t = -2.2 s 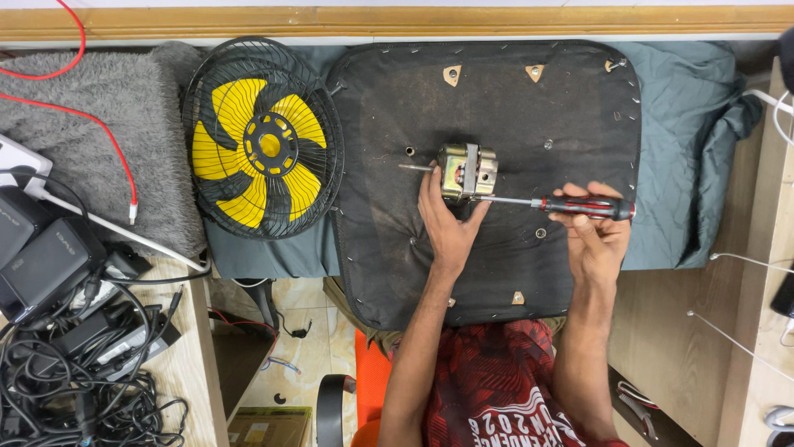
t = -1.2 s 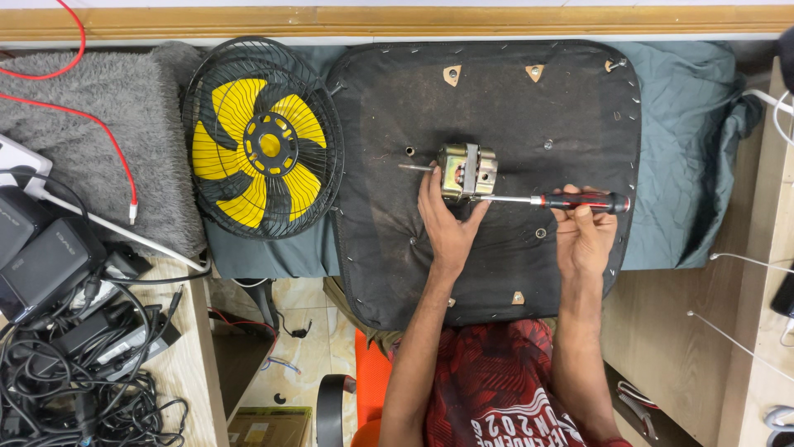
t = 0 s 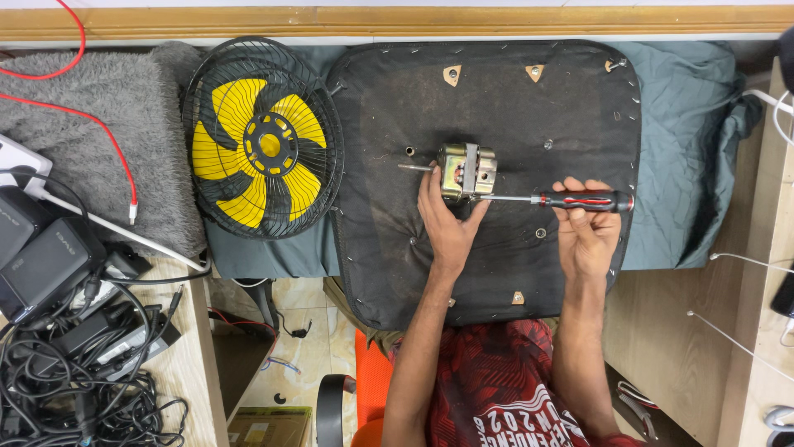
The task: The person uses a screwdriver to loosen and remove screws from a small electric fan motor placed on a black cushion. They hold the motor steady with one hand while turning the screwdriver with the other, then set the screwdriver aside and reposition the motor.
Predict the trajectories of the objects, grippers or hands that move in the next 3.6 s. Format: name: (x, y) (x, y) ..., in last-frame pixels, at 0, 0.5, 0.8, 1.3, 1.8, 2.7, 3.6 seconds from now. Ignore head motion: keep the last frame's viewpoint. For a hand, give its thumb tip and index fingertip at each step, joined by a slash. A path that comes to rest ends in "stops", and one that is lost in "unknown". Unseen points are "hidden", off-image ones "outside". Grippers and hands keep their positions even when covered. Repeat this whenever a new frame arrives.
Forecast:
left hand: (488, 200)/(435, 170) (488, 200)/(436, 170) (488, 199)/(435, 170) (487, 200)/(436, 170) (488, 200)/(436, 170) (488, 202)/(435, 169) (466, 201)/(437, 171)
right hand: (576, 208)/(589, 184) (572, 202)/(583, 183) (571, 208)/(587, 183) (571, 205)/(580, 186) (569, 206)/(579, 191) (587, 206)/(581, 186) (593, 197)/(578, 180)

